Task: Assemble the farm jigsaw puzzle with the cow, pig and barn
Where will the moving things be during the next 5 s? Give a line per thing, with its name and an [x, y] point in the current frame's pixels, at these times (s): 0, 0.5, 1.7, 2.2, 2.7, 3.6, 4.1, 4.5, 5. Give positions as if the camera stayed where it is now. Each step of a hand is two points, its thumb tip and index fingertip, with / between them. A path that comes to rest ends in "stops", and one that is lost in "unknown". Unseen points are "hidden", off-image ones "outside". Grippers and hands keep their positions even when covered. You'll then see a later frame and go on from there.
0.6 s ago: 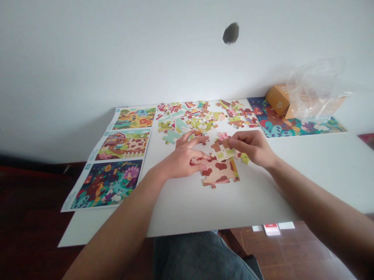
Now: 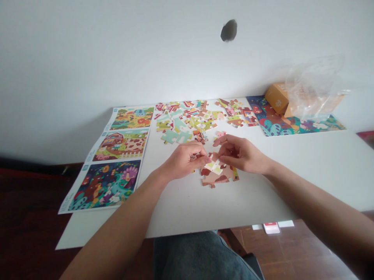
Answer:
brown puzzle piece with white fence: [213, 170] [224, 176] [188, 176] [187, 179] [185, 183] [197, 193] [212, 194] [215, 191] [212, 194]
left hand: [211, 159]/[205, 164] [207, 170]/[213, 169] [184, 175]/[189, 163] [189, 188]/[189, 175] [190, 189]/[187, 174] [193, 185]/[195, 174] [212, 208]/[217, 194] [215, 206]/[219, 192] [217, 208]/[216, 187]
right hand: [220, 160]/[214, 148] [234, 175]/[234, 177] [219, 165]/[214, 163] stops

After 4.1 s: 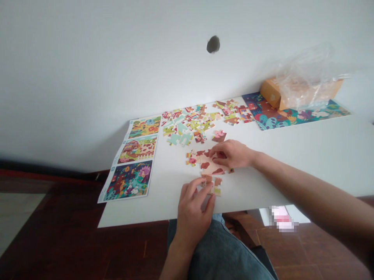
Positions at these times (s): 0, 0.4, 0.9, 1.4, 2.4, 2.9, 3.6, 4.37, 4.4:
left hand: [211, 196]/[214, 183] [213, 194]/[216, 182] [215, 195]/[214, 178] [204, 193]/[216, 180] [208, 194]/[214, 182] [200, 138]/[205, 134] [200, 148]/[203, 141] stops
right hand: [216, 160]/[210, 158] [216, 160]/[211, 158] [216, 160]/[210, 158] [216, 160]/[210, 158] [217, 163]/[211, 162] [240, 129]/[238, 128] [234, 145]/[237, 136] [239, 149]/[242, 140] [238, 149]/[242, 140]

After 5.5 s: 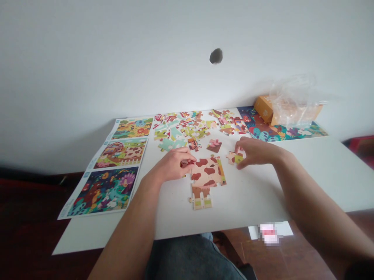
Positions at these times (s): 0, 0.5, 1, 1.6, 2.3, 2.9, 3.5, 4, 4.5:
brown puzzle piece with white fence: [202, 198] [207, 204] [205, 201] stops
green and pink puzzle piece: [236, 158] [235, 155] [232, 155] [227, 200] [220, 201] [221, 202] [221, 200] [203, 194] [197, 169]
left hand: [192, 164]/[197, 163] [198, 169]/[203, 167] [194, 165]/[199, 163] [195, 165]/[198, 165] [194, 165]/[199, 164] [195, 165]/[198, 165] [195, 166]/[198, 164] [196, 166]/[200, 165] [197, 167]/[189, 170]
right hand: [238, 167]/[237, 155] [236, 164]/[236, 152] [235, 161]/[231, 150] [240, 206]/[221, 202] [237, 217]/[221, 198] [226, 200]/[221, 185] [226, 195]/[224, 187] [213, 187]/[215, 183] [205, 168]/[208, 163]

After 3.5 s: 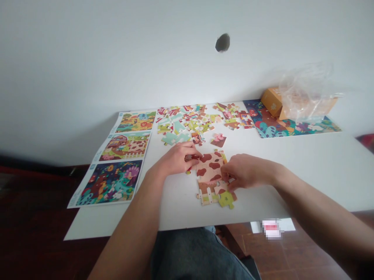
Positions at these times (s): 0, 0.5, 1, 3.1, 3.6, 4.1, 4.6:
green and pink puzzle piece: [225, 195] [208, 188] [201, 163] [193, 173] stops
left hand: [198, 160]/[202, 159] [200, 160]/[203, 159] [201, 161]/[192, 164] unknown
right hand: [230, 190]/[228, 182] [217, 182]/[219, 178] [209, 163]/[212, 158] [217, 147]/[216, 148] stops

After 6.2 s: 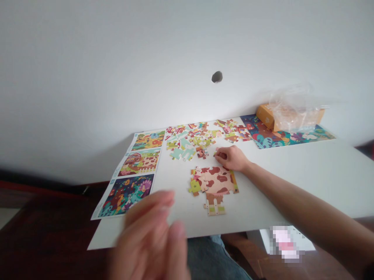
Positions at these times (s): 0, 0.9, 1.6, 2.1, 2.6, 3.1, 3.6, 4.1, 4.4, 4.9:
green and pink puzzle piece: [196, 185] [197, 190] stops
left hand: [193, 202]/[190, 186] [198, 196]/[204, 188] [195, 197]/[199, 187] [193, 195]/[199, 187] stops
right hand: [218, 157]/[217, 158] [218, 159]/[216, 158] [220, 155]/[220, 156] [225, 154]/[223, 155] [303, 237]/[297, 238] [284, 220]/[285, 218] [283, 219]/[285, 219] [284, 221]/[286, 220] [285, 222]/[286, 220] [286, 226]/[286, 225]

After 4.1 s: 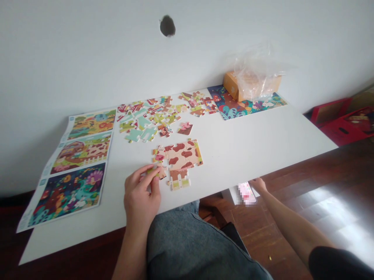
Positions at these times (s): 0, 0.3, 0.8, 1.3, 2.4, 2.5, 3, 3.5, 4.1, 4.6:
right hand: [248, 180]/[249, 179] [248, 181]/[249, 180] [249, 184]/[249, 183] [248, 182]/[250, 184] [250, 188]/[250, 184] [249, 188]/[250, 183] [250, 194]/[249, 182] [254, 193]/[249, 183] [252, 193]/[249, 183] [251, 191]/[249, 183]

